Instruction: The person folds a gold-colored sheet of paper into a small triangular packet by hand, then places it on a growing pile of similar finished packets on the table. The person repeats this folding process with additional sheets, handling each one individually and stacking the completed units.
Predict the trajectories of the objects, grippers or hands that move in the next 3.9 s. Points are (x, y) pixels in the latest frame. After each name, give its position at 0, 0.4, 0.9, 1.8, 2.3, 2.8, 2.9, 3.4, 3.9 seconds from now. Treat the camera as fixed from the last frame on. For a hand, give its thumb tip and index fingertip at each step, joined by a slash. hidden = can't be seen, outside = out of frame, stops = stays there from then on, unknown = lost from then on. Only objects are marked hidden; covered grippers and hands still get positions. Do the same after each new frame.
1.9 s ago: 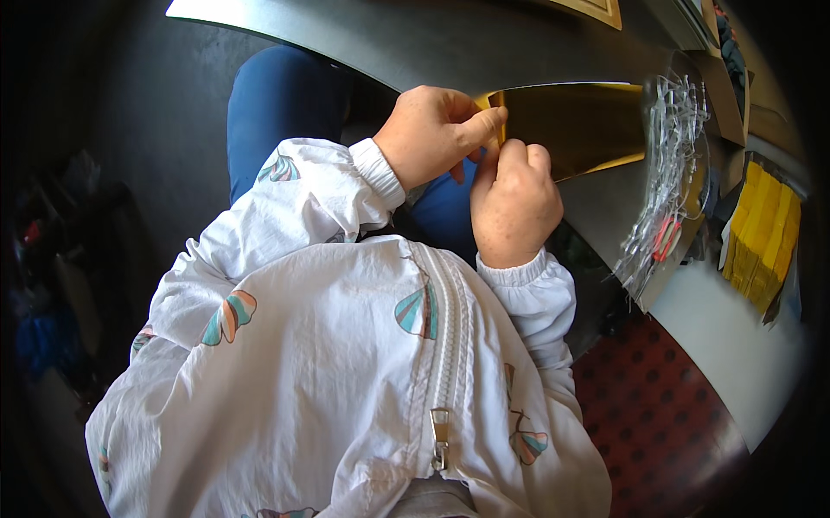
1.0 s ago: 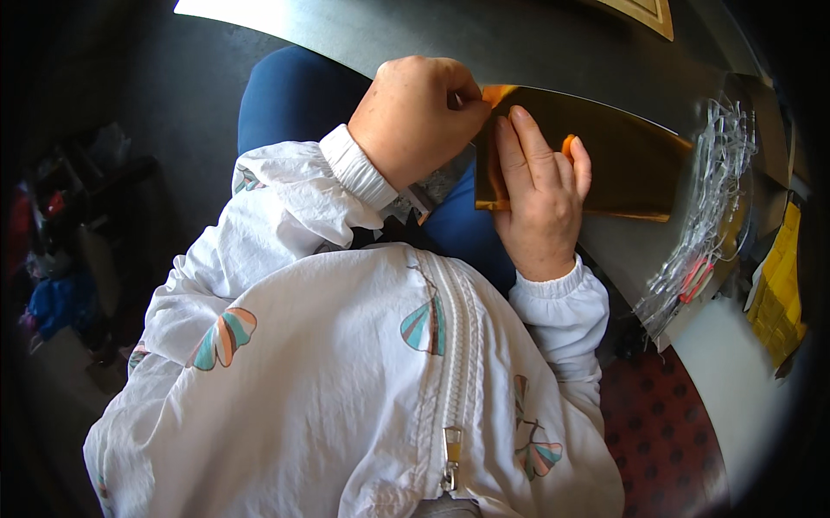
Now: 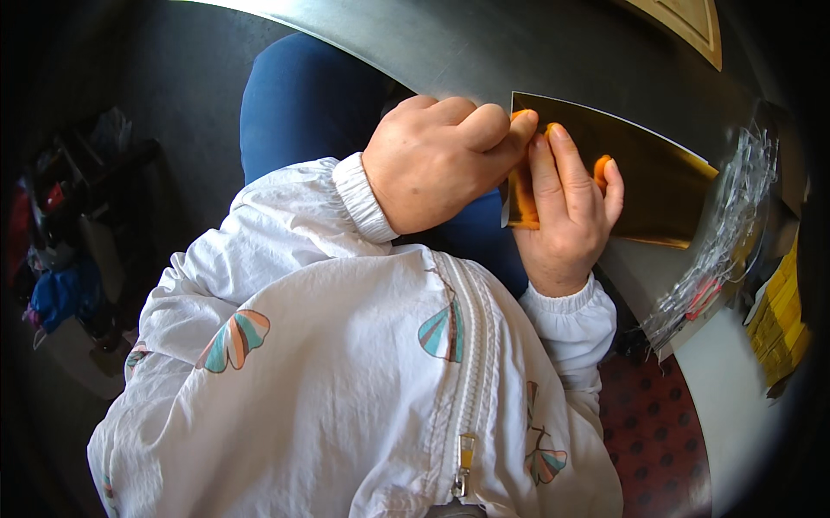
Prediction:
gold foil paper sheet: (615, 168) (617, 169) (617, 162) (603, 147) (600, 151) stops
left hand: (490, 158)/(536, 124) (493, 165)/(526, 126) (507, 194)/(540, 112) (501, 133)/(538, 104) (504, 139)/(539, 133) (510, 143)/(538, 134) (509, 145)/(536, 133) (500, 156)/(533, 136) (512, 169)/(534, 129)
right hand: (524, 174)/(536, 137) (530, 184)/(534, 142) (558, 194)/(579, 154) (607, 142)/(610, 152) (608, 141)/(612, 153) (613, 140)/(616, 156) stops

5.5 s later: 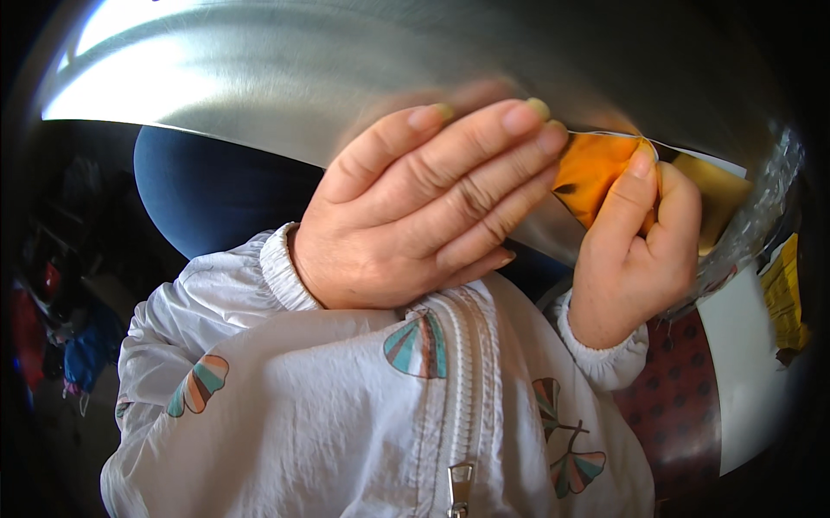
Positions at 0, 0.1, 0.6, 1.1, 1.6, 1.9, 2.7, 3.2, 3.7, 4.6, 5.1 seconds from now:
gold foil paper sheet: (616, 179) (613, 177) (613, 180) (616, 181) (616, 182) (616, 180) (648, 181) (667, 179) (595, 187) (590, 211) (635, 214)
left hand: (504, 241)/(528, 162) (518, 257)/(550, 174) (517, 257)/(547, 163) (510, 251)/(541, 162) (515, 252)/(546, 157) (535, 263)/(587, 171) (495, 234)/(618, 197) (508, 181)/(613, 163) (449, 121)/(518, 134) (542, 118)/(636, 156) (515, 227)/(573, 274)
right hand: (633, 153)/(633, 164) (630, 153)/(632, 163) (635, 154)/(633, 166) (641, 154)/(640, 176) (634, 146)/(649, 188) (631, 144)/(647, 185) (541, 229)/(603, 198) (573, 237)/(627, 226) (598, 232)/(618, 224) (622, 273)/(624, 275) (611, 274)/(618, 280)

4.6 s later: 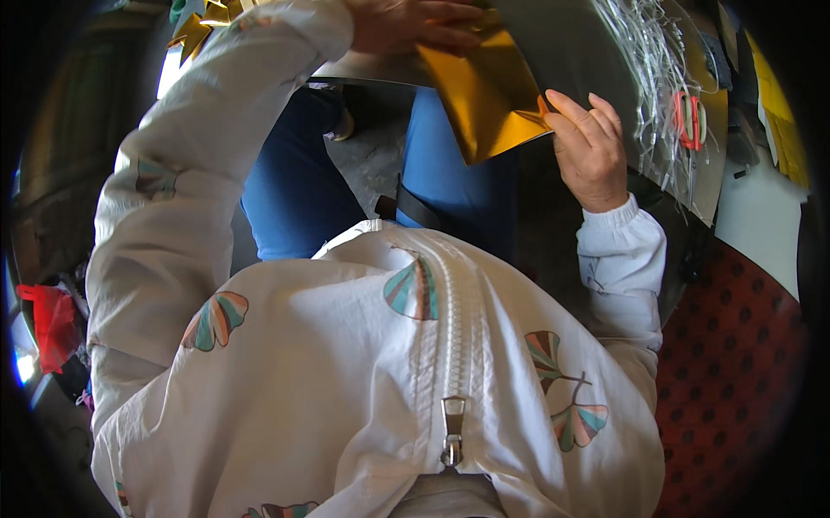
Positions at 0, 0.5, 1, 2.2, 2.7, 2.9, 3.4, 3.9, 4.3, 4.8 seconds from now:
gold foil paper sheet: (486, 88) (498, 59) (507, 58) (496, 34) (494, 31) (487, 34) (480, 40) (484, 46) (474, 36) (481, 52)
left hand: (427, 59)/(486, 42) (428, 102)/(457, 86) (438, 89)/(443, 85) (442, 82)/(435, 77) (438, 82)/(434, 78) (434, 85)/(430, 80) (419, 88)/(413, 79) (458, 127)/(475, 109) (431, 95)/(415, 59) (430, 88)/(433, 70)
right hand: (557, 125)/(551, 116) (536, 117)/(539, 113) (525, 120)/(522, 105) (498, 33)/(513, 43) (506, 24)/(514, 37) (490, 22)/(502, 28) (493, 26)/(504, 30) (489, 24)/(501, 28) (499, 18)/(504, 24) (510, 88)/(515, 75)

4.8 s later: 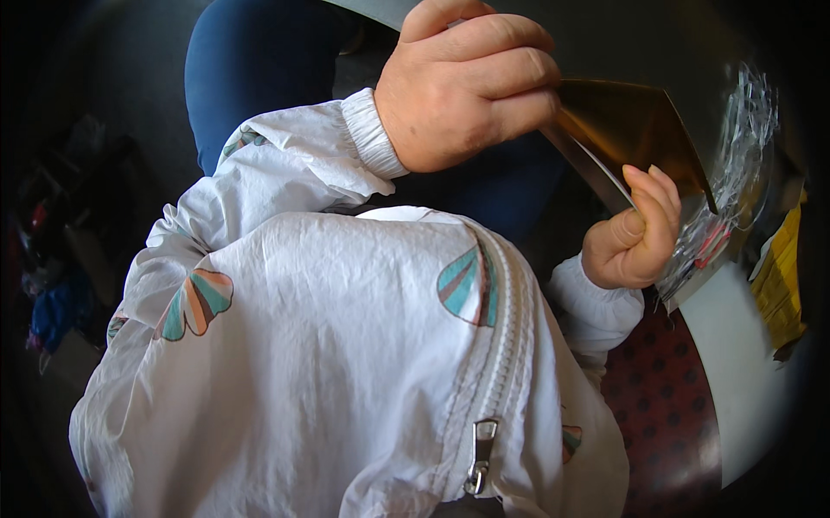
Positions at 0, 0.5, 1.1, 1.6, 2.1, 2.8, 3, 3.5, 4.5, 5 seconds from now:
gold foil paper sheet: (625, 132) (626, 130) (635, 124) (635, 118) (635, 117) (639, 112) (640, 121) (637, 125) (625, 116) (619, 113)
left hand: (527, 113)/(549, 99) (542, 103)/(561, 95) (545, 92)/(562, 70) (561, 111)/(555, 94) (558, 101)/(547, 95) (560, 118)/(560, 104) (552, 113)/(545, 106) (554, 124)/(539, 114) (535, 89)/(535, 69) (524, 78)/(532, 61)
right hand: (625, 202)/(637, 185) (631, 191)/(641, 174) (659, 143)/(661, 143) (664, 131)/(656, 131) (662, 133)/(656, 134) (652, 130)/(652, 131) (618, 162)/(636, 147) (591, 164)/(612, 148) (631, 101)/(629, 112) (628, 102)/(627, 111)

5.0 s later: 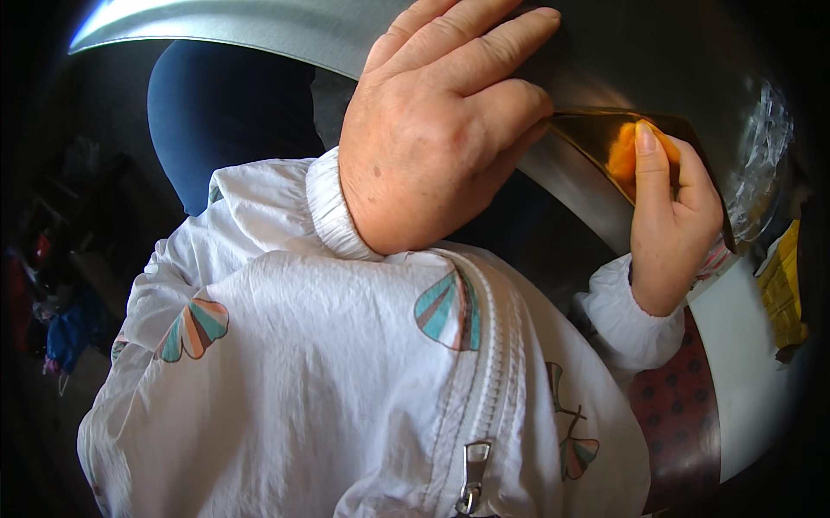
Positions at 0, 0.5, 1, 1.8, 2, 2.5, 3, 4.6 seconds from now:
gold foil paper sheet: (629, 149) (625, 148) (624, 152) (636, 158) (633, 156) (625, 154) (626, 151) (650, 183)
left hand: (523, 110)/(532, 92) (517, 114)/(528, 94) (536, 199)/(583, 153) (532, 232)/(573, 158) (516, 224)/(579, 156) (528, 224)/(571, 157) (529, 222)/(594, 157) (518, 136)/(585, 136)
right hand: (640, 130)/(638, 137) (639, 127)/(641, 136) (636, 131)/(639, 139) (655, 139)/(647, 146) (652, 140)/(650, 150) (649, 138)/(649, 150) (647, 132)/(647, 145) (691, 240)/(730, 224)

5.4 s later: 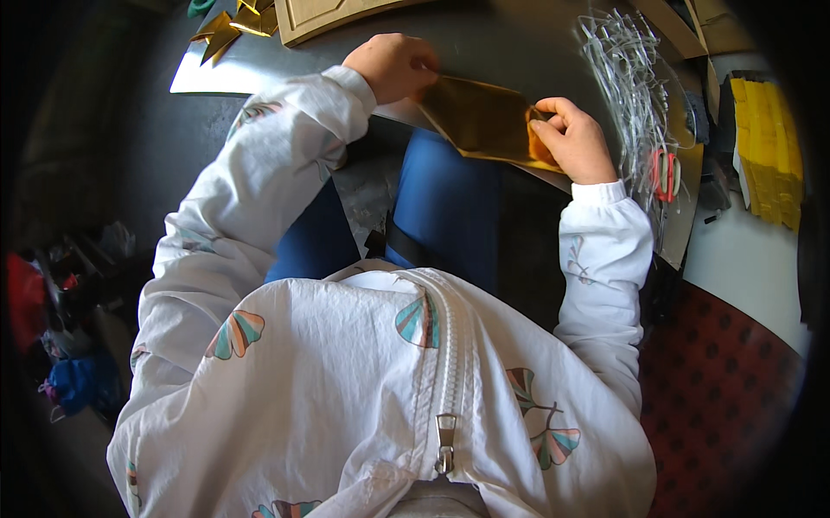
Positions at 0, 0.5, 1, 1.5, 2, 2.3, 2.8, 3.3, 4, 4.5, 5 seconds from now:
gold foil paper sheet: (490, 119) (482, 116) (473, 106) (476, 109) (474, 111) (474, 113) (476, 120) (476, 126) (497, 113) (497, 103) (484, 95)
left hand: (429, 79)/(429, 69) (455, 160)/(474, 118) (455, 127)/(459, 115) (444, 112)/(451, 96) (443, 115)/(452, 101) (446, 113)/(454, 98) (491, 180)/(505, 126) (488, 185)/(502, 133) (477, 184)/(510, 120) (475, 174)/(500, 106) (436, 135)/(464, 96)
right hand: (533, 124)/(537, 111) (499, 170)/(502, 133) (527, 138)/(525, 125) (528, 102)/(534, 108) (530, 106)/(537, 107) (534, 108)/(538, 109) (538, 111)/(544, 111) (553, 112)/(562, 115) (488, 165)/(516, 135) (486, 151)/(525, 119) (484, 139)/(521, 98)

